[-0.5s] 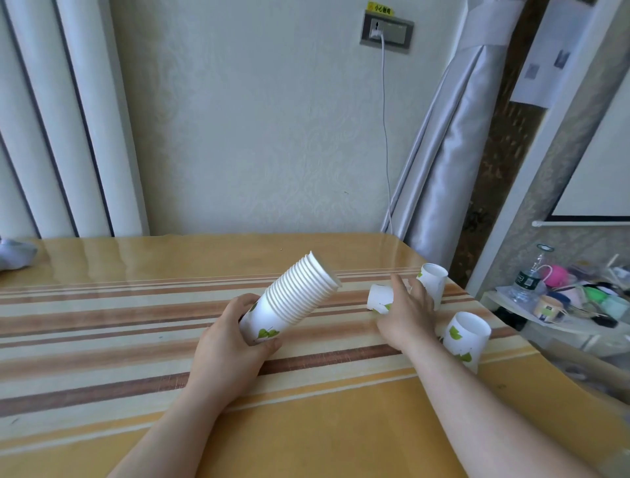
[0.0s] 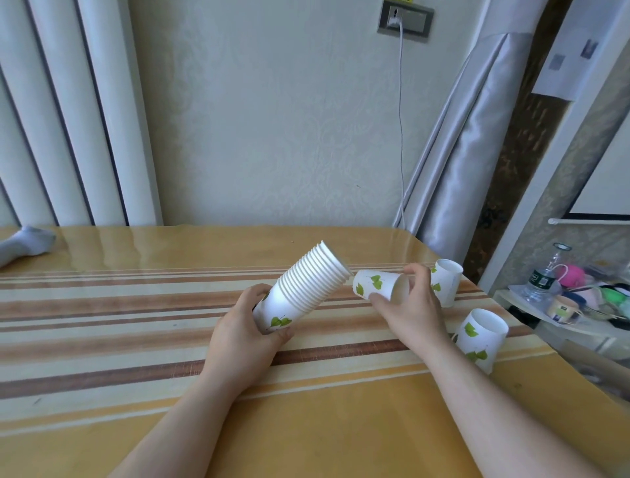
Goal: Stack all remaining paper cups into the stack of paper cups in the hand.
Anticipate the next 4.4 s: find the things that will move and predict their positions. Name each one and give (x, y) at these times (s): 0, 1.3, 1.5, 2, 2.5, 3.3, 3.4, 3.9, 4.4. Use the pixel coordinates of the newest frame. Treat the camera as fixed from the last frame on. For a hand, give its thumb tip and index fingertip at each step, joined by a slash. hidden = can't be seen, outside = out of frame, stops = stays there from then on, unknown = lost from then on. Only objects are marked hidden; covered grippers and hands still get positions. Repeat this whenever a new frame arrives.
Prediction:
stack of white paper cups: (300, 287) (364, 318) (353, 316) (348, 313) (339, 309) (320, 289) (321, 290) (323, 291) (317, 290)
white paper cup with green leaves: (479, 340) (471, 344) (461, 333) (459, 306) (402, 270) hidden hidden hidden hidden
white paper cup with green leaves: (445, 282) (445, 282) (445, 282) (445, 282) (445, 282) (435, 279) (435, 283) (424, 263) (369, 246)
left hand: (290, 328)/(272, 288) (340, 368)/(335, 312) (334, 366)/(326, 310) (329, 362)/(324, 310) (326, 358)/(320, 308) (313, 337)/(302, 296) stops
right hand: (372, 294)/(401, 267) (465, 355)/(457, 309) (446, 338)/(478, 327) (449, 306)/(490, 261) (389, 281)/(410, 248) (424, 280)/(442, 285) (425, 288)/(441, 276) (416, 258)/(434, 246) (356, 261)/(382, 234)

